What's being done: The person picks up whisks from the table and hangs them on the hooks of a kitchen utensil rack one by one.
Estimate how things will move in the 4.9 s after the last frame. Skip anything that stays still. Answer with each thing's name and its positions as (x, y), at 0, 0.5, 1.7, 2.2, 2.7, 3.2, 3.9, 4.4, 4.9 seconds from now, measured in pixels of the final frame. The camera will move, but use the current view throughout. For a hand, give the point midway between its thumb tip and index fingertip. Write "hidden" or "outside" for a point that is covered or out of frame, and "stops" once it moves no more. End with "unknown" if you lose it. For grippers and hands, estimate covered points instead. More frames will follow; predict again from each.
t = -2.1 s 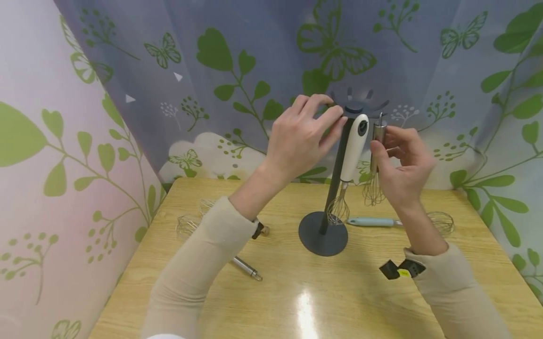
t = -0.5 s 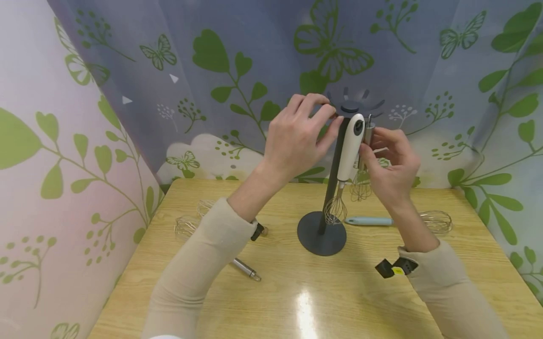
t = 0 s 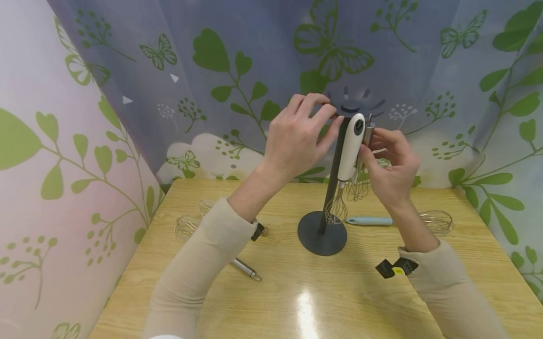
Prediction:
right hand: (362, 139) (359, 147) (363, 156) (362, 171) (361, 183) (359, 192) (356, 202) (356, 207) (355, 211)

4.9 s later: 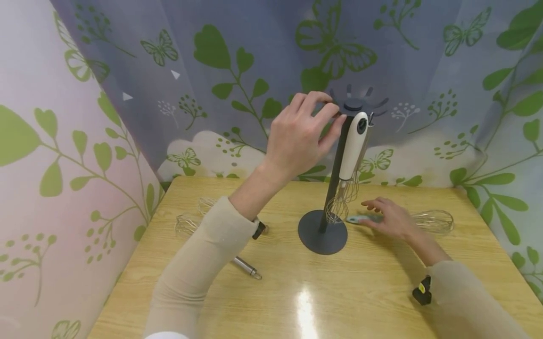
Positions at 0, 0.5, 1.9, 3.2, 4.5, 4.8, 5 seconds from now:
light blue-handled whisk: (394, 220) (394, 221) (396, 222) (395, 215) (394, 208) stops
right hand: (356, 210) (355, 214) (355, 216) (359, 204) (361, 194) stops

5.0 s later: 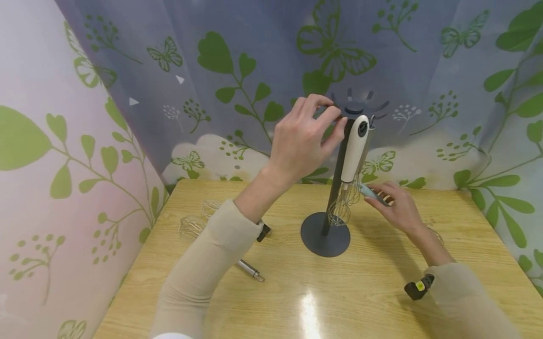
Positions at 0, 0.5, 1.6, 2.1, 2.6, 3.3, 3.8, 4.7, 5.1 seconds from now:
light blue-handled whisk: (393, 207) (389, 205) (382, 202) (381, 198) (379, 195) (378, 190) (379, 188) (380, 180) (383, 177)
right hand: (362, 192) (362, 189) (360, 183) (363, 178) (364, 172) (368, 164) (370, 161) (376, 149) (379, 145)

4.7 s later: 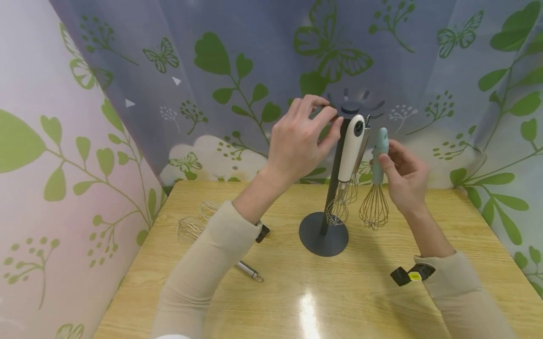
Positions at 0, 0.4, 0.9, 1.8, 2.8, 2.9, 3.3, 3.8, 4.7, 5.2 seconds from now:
light blue-handled whisk: (378, 180) (380, 177) (383, 171) (387, 162) (386, 154) (385, 154) (383, 154) (384, 154) (388, 153) (382, 156)
right hand: (373, 150) (376, 145) (381, 139) (387, 128) (382, 121) (382, 120) (379, 120) (377, 119) (376, 121) (371, 125)

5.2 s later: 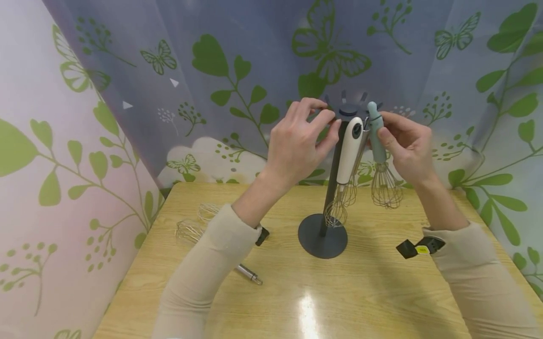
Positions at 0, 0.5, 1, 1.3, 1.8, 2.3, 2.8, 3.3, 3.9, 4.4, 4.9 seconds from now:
light blue-handled whisk: (380, 157) (373, 159) (368, 161) (366, 161) (362, 159) stops
right hand: (369, 126) (367, 127) (366, 129) (365, 130) (364, 130) (376, 128) (381, 122) (376, 120) (371, 120) stops

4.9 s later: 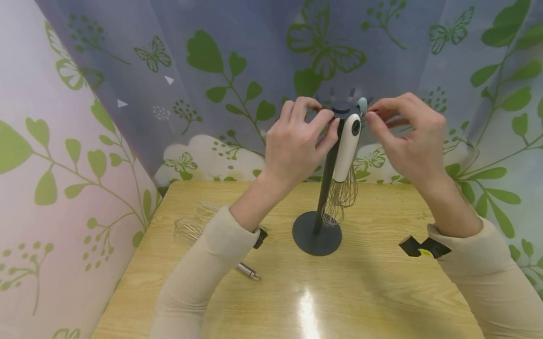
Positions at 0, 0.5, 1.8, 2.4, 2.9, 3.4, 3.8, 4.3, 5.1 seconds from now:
left hand: (330, 123) (325, 122) (296, 146) (277, 162) (267, 183) (263, 206) (259, 220) (260, 239) (251, 255)

